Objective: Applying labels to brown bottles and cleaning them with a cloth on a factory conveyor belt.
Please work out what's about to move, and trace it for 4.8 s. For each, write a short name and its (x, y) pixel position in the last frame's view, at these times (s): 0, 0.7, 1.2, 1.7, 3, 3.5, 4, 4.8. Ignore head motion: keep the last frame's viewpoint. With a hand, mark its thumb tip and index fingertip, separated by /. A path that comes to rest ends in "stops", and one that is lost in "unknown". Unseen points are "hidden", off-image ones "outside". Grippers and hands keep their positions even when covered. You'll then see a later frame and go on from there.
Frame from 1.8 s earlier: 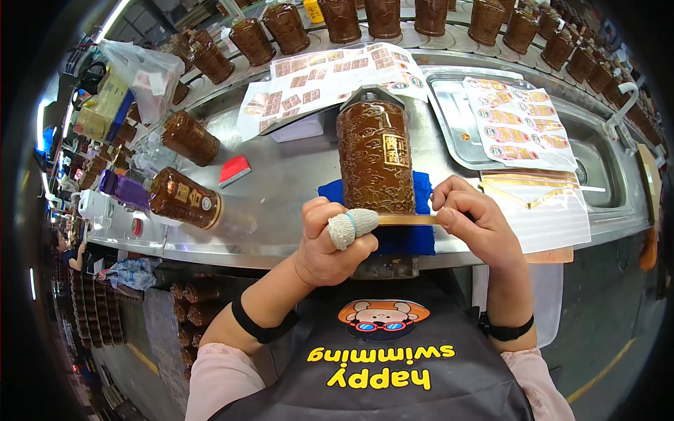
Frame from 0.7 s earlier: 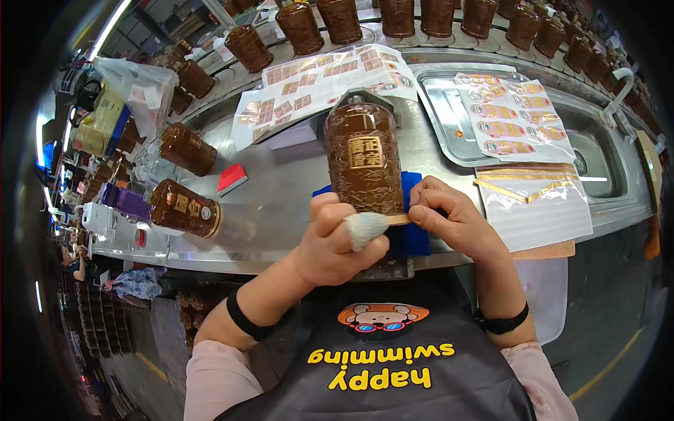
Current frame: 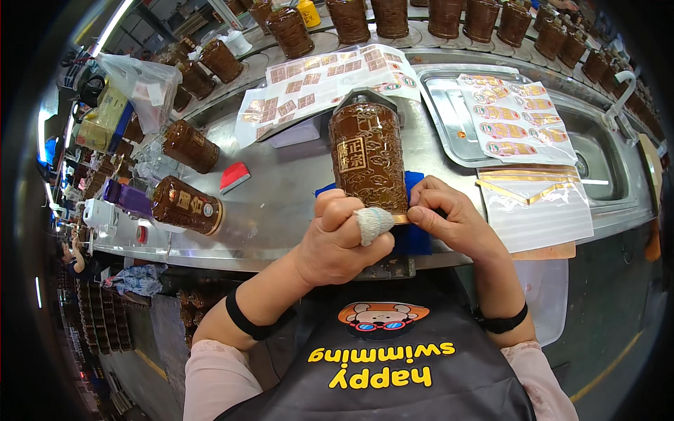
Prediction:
gold label strip: (398, 219) (374, 221) (373, 221) (379, 222) (395, 221) (378, 222) (367, 220) (373, 218)
green scraper with black grip: hidden hidden hidden hidden (426, 223) (429, 220) (437, 216) (416, 212)
left hand: (374, 245)/(382, 246) (370, 229)/(346, 177) (386, 214)/(355, 165) (374, 213)/(345, 168) (385, 252)/(392, 243) (365, 256)/(354, 240) (404, 249)/(416, 242) (374, 220)/(353, 175)
right hand: (410, 216)/(420, 220) (401, 234)/(422, 221) (399, 234)/(420, 220) (398, 235)/(419, 220) (396, 234)/(417, 220) (397, 236)/(420, 221) (417, 222)/(419, 199) (413, 200)/(414, 181)

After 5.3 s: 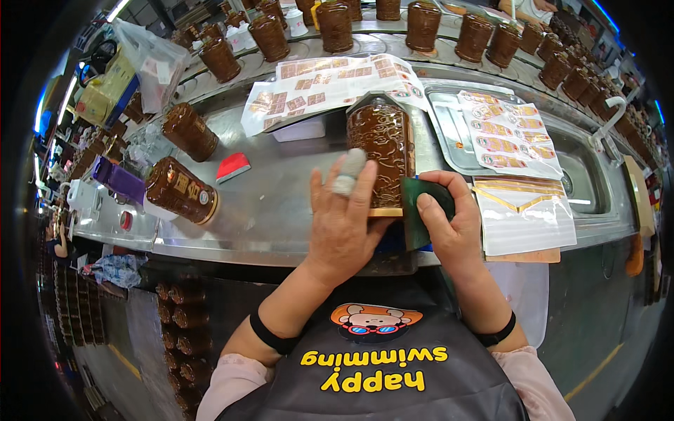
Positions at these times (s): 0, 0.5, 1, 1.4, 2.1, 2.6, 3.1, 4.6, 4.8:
brown embossed bottle: (380, 156) (377, 158) (376, 159) (377, 159) (379, 159) (384, 159) (378, 154) (220, 326) (199, 371)
gold label strip: (384, 213) (381, 212) (373, 214) (374, 214) (374, 212) (374, 215) hidden (357, 313) (279, 341)
green scraper with black grip: (424, 209) (424, 210) (422, 214) (424, 214) (438, 211) (436, 214) (448, 205) hidden hidden
left hand: (383, 212)/(369, 164) (387, 218)/(365, 167) (372, 217)/(348, 170) (374, 217)/(350, 170) (367, 216)/(338, 173) (374, 215)/(338, 172) (392, 238)/(413, 228) (195, 244)/(214, 227) (178, 335)/(184, 327)
right hand: (422, 197)/(422, 179) (423, 198)/(423, 181) (422, 201)/(421, 184) (422, 203)/(421, 185) (434, 200)/(433, 185) (428, 206)/(430, 192) (448, 196)/(447, 184) (364, 241)/(343, 214) (292, 270)/(251, 261)

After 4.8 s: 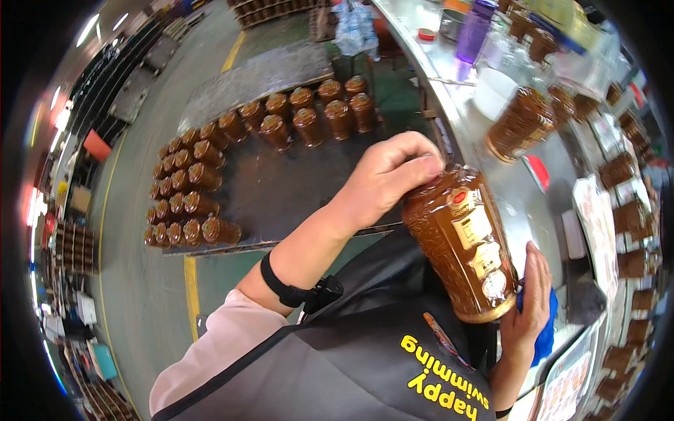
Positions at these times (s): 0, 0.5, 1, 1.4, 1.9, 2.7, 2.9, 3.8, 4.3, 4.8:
brown embossed bottle: (460, 242) (262, 154) (253, 150) (275, 137) (306, 101) hidden hidden hidden hidden hidden
brown embossed bottle: (558, 105) (558, 105) (558, 105) (558, 105) (564, 120) (558, 322) (559, 323) (564, 314) (566, 320) (569, 321)
gold label strip: outside outside outside outside outside outside outside outside (531, 407) (557, 392)
left hand: (436, 168)/(437, 170) (255, 144)/(248, 145) (242, 139)/(239, 143) (260, 135)/(255, 129) (360, 129)/(368, 125) (585, 306)/(573, 321) (586, 308)/(575, 322) (540, 326)/(566, 287) (529, 332)/(568, 296) (527, 325)/(576, 310)
right hand: (511, 285)/(529, 256) (526, 250)/(525, 229) (580, 242)/(581, 226) (583, 120)/(584, 105) (578, 114)/(585, 121) (585, 338)/(579, 328) (584, 338)/(580, 328) outside/(513, 419) (518, 419)/(518, 420) (544, 410)/(540, 412)

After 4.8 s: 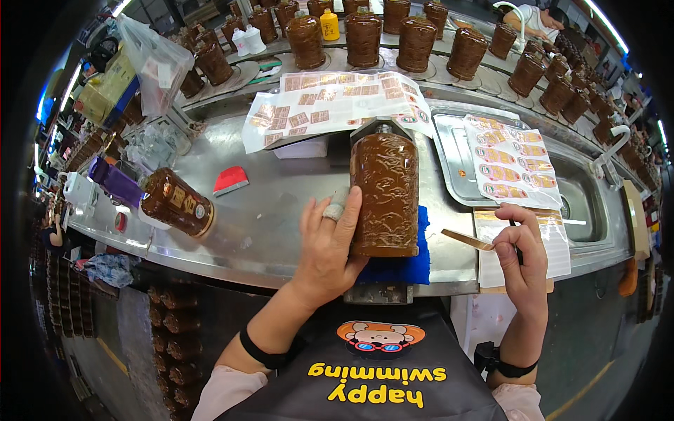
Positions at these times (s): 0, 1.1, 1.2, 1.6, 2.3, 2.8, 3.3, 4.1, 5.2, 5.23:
gold label strip: (469, 240) (433, 252) (425, 247) (412, 262) (414, 257) (389, 249) (379, 250) (383, 251) stops
green scraper with black grip: (517, 240) (476, 215) (466, 218) (426, 230) (461, 235) hidden hidden hidden hidden hidden
left hand: (368, 253)/(363, 191) (418, 263)/(407, 257) (403, 257)/(394, 248) (402, 275)/(395, 266) (423, 261)/(425, 224) (371, 251)/(360, 249) (349, 245)/(342, 249) (361, 236)/(347, 206) (380, 249)/(351, 205) (380, 248)/(351, 204)
right hand: (499, 241)/(500, 246) (454, 240)/(458, 238) (454, 243)/(457, 242) (416, 275)/(409, 245) (431, 271)/(438, 261) (413, 254)/(420, 249) (410, 254)/(419, 251) stops

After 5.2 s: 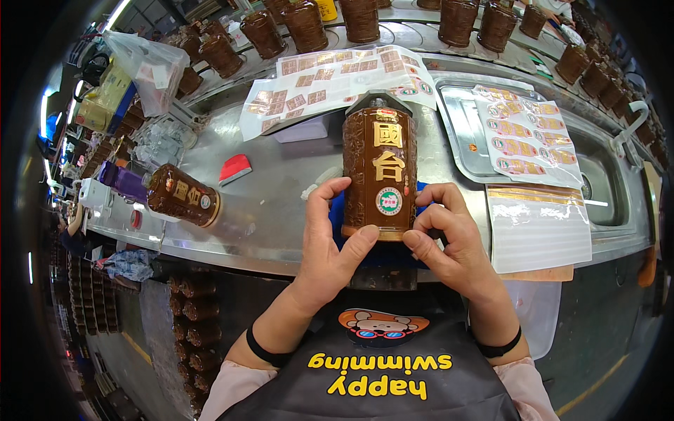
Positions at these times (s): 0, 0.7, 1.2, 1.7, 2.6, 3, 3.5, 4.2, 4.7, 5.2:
green scraper with black grip: hidden (437, 235) (440, 228) (441, 224) (439, 224) (437, 225) (479, 196) (428, 205) (410, 206) (431, 199)
left hand: (376, 230)/(346, 183) (378, 228)/(346, 180) (374, 235)/(358, 181) (359, 221)/(349, 177) (389, 256)/(375, 213) (370, 257)/(383, 245) (370, 234)/(361, 182) (375, 247)/(348, 195) (373, 246)/(350, 197) (371, 237)/(359, 221)
right hand: (406, 239)/(421, 236) (406, 236)/(421, 232) (410, 235)/(425, 228) (411, 235)/(427, 223) (409, 233)/(423, 225) (406, 234)/(422, 227) (457, 203)/(462, 178) (406, 203)/(406, 192) (389, 205)/(387, 193) (422, 188)/(421, 169)

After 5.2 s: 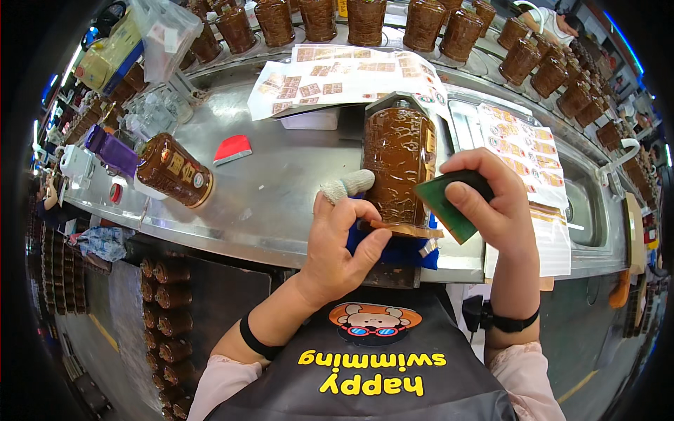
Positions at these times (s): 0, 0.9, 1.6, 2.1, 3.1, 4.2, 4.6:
gold label strip: (405, 228) (399, 230) (395, 229) (393, 229) (391, 227) (430, 234) (433, 234)
green scraper with black grip: (453, 203) hidden hidden (441, 243) (440, 237) (460, 240) (466, 236)
left hand: (385, 235)/(374, 218) (375, 225)/(363, 225) (375, 226)/(363, 226) (375, 226)/(362, 227) (364, 230)/(351, 220) (398, 254)/(410, 254) (391, 252)/(400, 256)
right hand: (447, 192)/(445, 174) (435, 251)/(422, 228) (428, 257)/(410, 233) (429, 259)/(410, 232) (430, 254)/(412, 231) (436, 244)/(442, 239) (448, 243)/(452, 244)

